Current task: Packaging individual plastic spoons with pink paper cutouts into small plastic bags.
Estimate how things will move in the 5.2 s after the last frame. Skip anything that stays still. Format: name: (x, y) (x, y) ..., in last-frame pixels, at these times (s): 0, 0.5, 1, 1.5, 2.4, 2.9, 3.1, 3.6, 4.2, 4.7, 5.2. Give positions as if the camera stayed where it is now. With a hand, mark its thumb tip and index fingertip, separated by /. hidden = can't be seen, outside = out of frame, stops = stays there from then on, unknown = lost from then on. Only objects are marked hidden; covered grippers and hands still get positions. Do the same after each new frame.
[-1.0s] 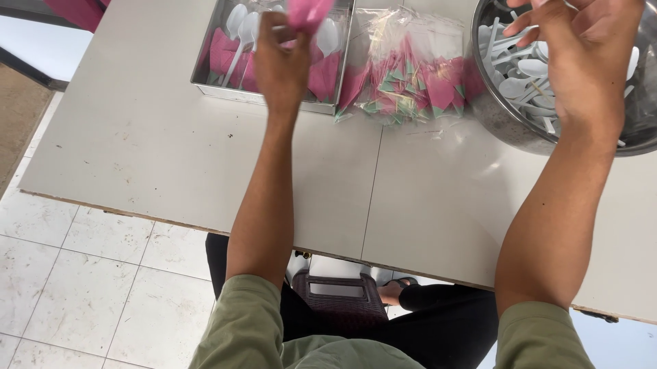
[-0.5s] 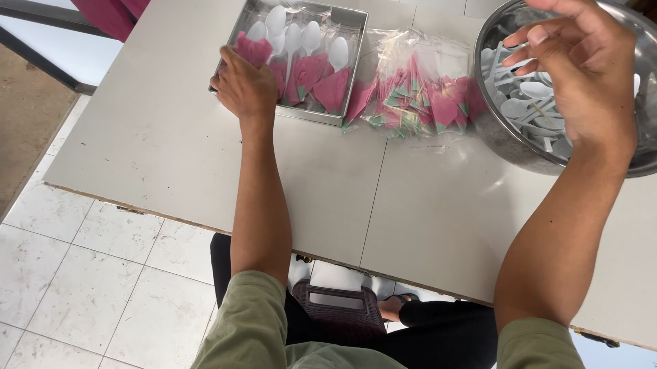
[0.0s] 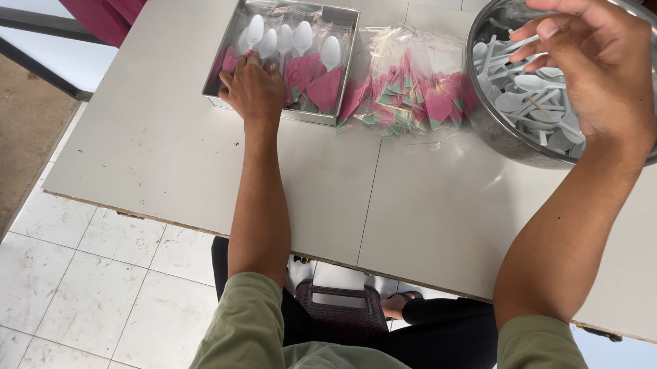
clear bag with pink paper cutout: (358, 82) (360, 83) (362, 83) (363, 84) (417, 84) (392, 111) (388, 110) (393, 97) (393, 84) (389, 111) (408, 64)
left hand: (272, 68)/(259, 59) (360, 81)/(358, 70) (362, 83)/(360, 80) (372, 90)/(362, 93) (399, 86)/(414, 79) (401, 83)/(404, 87) (403, 88)/(392, 97) (399, 77)/(375, 46) (406, 87)/(420, 75) (413, 95)/(413, 96) (399, 82)/(388, 72)
right hand: (541, 24)/(530, 5) (428, 99)/(419, 88) (480, 63)/(462, 52) (480, 58)/(466, 49) (448, 47)/(446, 55) (412, 89)/(426, 90) (428, 70)/(425, 65) (436, 66)/(445, 63) (443, 62)/(423, 44) (420, 82)/(420, 60) (466, 50)/(473, 50)

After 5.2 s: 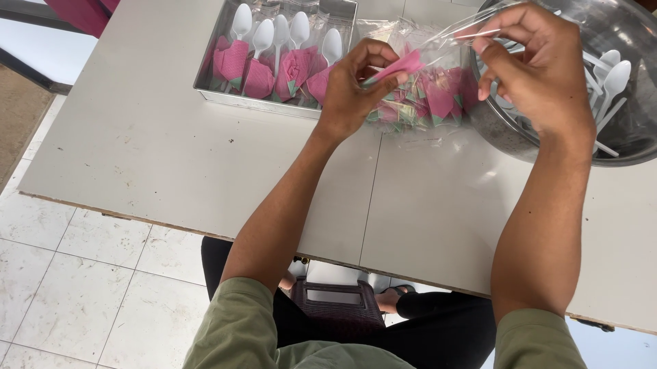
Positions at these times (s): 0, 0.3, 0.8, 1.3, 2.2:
clear bag with pink paper cutout: (423, 56) (423, 55) (408, 16) (377, 52) (383, 52)
left hand: (407, 76)/(396, 65) (396, 64)/(382, 61) (353, 34)/(345, 19) (334, 29)/outside (345, 32)/(334, 16)
right hand: (479, 42)/(486, 43) (464, 51)/(466, 42) (459, 49)/outside (403, 94)/(384, 50) (434, 98)/(406, 63)

